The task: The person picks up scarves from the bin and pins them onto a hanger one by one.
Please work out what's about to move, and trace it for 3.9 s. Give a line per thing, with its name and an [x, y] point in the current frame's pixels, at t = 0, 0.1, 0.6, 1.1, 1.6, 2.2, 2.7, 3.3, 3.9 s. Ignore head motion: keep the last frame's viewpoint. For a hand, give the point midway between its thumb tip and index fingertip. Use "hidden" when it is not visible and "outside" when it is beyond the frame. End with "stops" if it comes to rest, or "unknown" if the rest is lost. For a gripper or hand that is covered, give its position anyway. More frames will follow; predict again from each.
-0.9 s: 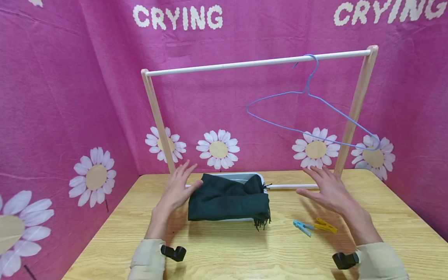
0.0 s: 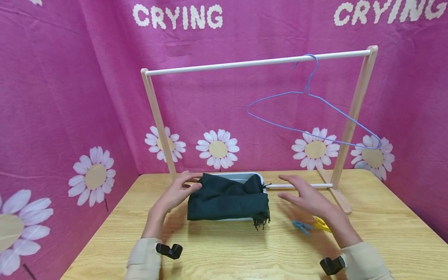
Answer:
left hand: [206, 178] [204, 180] [203, 195] [205, 197] [202, 193] [205, 185] [195, 193] [193, 199] [199, 193]
right hand: [279, 184] [278, 185] [271, 188] [267, 190] [265, 193] stops

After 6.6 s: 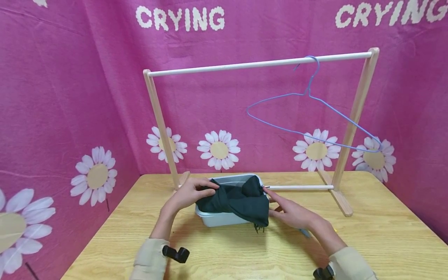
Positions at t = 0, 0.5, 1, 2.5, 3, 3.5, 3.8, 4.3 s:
dark green fringed scarf: [234, 200] [234, 198] [226, 186] [227, 191] [229, 188] [227, 185] [226, 180] [226, 178]
left hand: [220, 187] [214, 191] [204, 164] [210, 175] [210, 166] [208, 160] [209, 151] [212, 147]
right hand: [265, 196] [265, 196] [265, 196] [266, 196] [265, 197] [265, 196] [274, 186] [306, 160]

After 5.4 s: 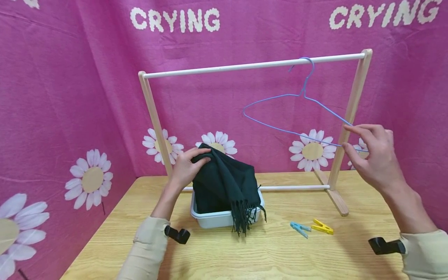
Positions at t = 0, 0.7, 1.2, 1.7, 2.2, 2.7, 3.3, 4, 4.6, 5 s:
dark green fringed scarf: [225, 183] [224, 184] [225, 185] [225, 187] [225, 186] [225, 188] [223, 183] [224, 169] [224, 156] [230, 147]
blue wire hanger: [304, 114] [304, 114] [303, 115] [303, 113] [300, 114] [299, 116] [300, 104] [279, 106] [241, 127] [236, 133]
left hand: [213, 153] [212, 157] [213, 158] [213, 160] [212, 162] [213, 163] [212, 153] [212, 123] [201, 86] [198, 65]
right hand: [342, 139] [356, 136] [347, 140] [343, 139] [335, 142] [336, 141] [340, 138] [322, 147] [298, 160] [297, 162]

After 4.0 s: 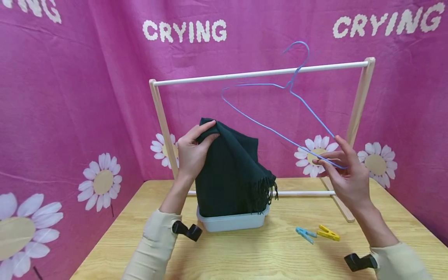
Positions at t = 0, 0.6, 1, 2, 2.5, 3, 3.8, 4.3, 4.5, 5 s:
dark green fringed scarf: [230, 173] [230, 159] [236, 151] [246, 187] [238, 181] [231, 189] [246, 200] [242, 209] [237, 208] [241, 217]
blue wire hanger: [283, 111] [247, 132] [242, 138] [241, 135] [220, 155] [223, 155] [231, 149] [226, 151] [216, 159] [217, 160]
left hand: [219, 128] [209, 92] [207, 74] [235, 117] [210, 98] [222, 125] [231, 165] [229, 161] [236, 141] [262, 158]
right hand: [326, 152] [303, 164] [301, 166] [307, 164] [293, 175] [298, 172] [303, 167] [300, 170] [294, 173] [294, 173]

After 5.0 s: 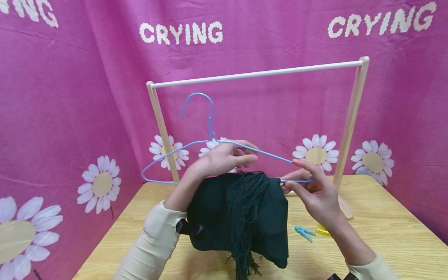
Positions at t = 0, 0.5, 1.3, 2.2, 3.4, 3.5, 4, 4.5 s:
dark green fringed scarf: [239, 216] [240, 212] [243, 205] [238, 201] [230, 213] [232, 211] [238, 201] [238, 196]
blue wire hanger: [214, 160] [218, 156] [224, 147] [231, 148] [216, 159] [219, 157] [227, 150] [237, 142]
left hand: [259, 158] [259, 173] [254, 162] [215, 173] [262, 161] [260, 161] [223, 175] [186, 142]
right hand: [291, 172] [292, 171] [298, 167] [304, 164] [293, 170] [294, 169] [302, 164] [310, 160]

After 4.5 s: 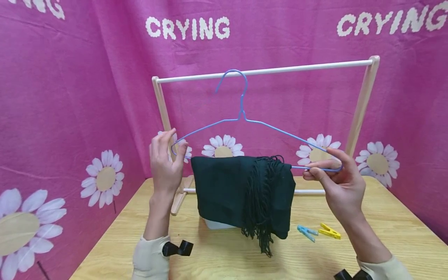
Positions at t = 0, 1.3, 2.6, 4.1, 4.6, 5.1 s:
dark green fringed scarf: [243, 194] [243, 207] [237, 208] stops
blue wire hanger: [243, 140] [246, 150] [239, 152] [233, 148] [234, 149] [236, 150]
left hand: [191, 139] [191, 150] [185, 150] stops
right hand: [317, 160] [313, 161] [308, 164] [311, 208] [317, 219] [319, 222]

